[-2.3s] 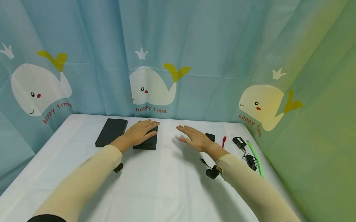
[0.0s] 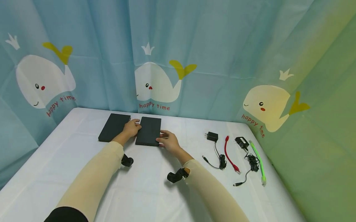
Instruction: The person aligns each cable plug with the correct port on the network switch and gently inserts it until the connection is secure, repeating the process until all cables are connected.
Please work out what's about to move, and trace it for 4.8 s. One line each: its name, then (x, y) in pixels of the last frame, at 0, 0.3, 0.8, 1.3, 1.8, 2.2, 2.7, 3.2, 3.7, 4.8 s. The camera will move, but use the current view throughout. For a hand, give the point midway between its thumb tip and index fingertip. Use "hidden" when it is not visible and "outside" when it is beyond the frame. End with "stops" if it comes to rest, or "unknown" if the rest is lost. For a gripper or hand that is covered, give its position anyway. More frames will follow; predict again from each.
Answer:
black network switch: (149, 131) (149, 131) (152, 133) (156, 135) (160, 139) (163, 143) (165, 146) (167, 147) (166, 146) (165, 144)
left hand: (146, 123) (147, 123) (149, 124) (153, 127) (157, 130) (160, 135) (162, 138) (163, 130) (163, 131) (157, 132)
right hand: (165, 135) (165, 135) (167, 137) (171, 140) (176, 144) (180, 149) (181, 153) (181, 154) (181, 153) (184, 149)

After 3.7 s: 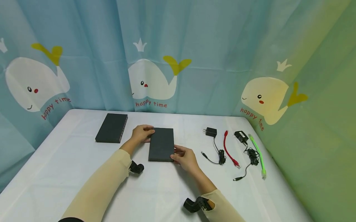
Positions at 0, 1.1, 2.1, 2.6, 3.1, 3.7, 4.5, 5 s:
left hand: (161, 129) (154, 130) (157, 124) (162, 128) (158, 129) (155, 131) stops
right hand: (179, 151) (182, 147) (182, 149) (182, 149) (182, 145) (184, 141) (180, 149) (182, 145)

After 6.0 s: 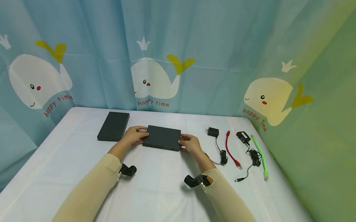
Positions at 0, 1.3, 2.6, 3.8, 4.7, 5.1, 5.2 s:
right hand: (186, 139) (187, 133) (199, 137) (214, 155) (213, 157) (207, 155) (205, 154)

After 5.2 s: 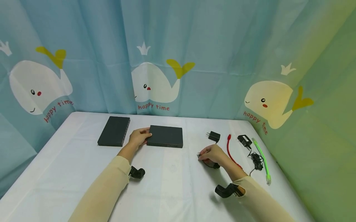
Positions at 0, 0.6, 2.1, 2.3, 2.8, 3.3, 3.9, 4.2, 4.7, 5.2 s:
right hand: (206, 158) (198, 156) (186, 153) (186, 152) (184, 151) stops

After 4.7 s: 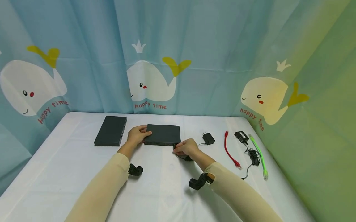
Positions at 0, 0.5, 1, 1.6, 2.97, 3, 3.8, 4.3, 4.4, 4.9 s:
right hand: (181, 149) (180, 148) (181, 148) (182, 147) (218, 135) (218, 136) (216, 138) (215, 138) stops

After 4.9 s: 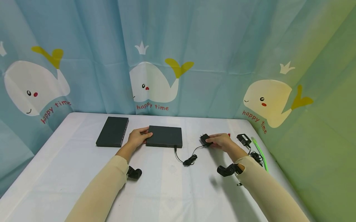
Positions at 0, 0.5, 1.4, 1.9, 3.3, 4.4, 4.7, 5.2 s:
black power adapter with cord: (205, 140) (202, 137) (187, 133) (181, 133) (174, 134) (167, 134) stops
right hand: (214, 140) (212, 137) (197, 132) (192, 132) (185, 132) (178, 131) (178, 131) (185, 130)

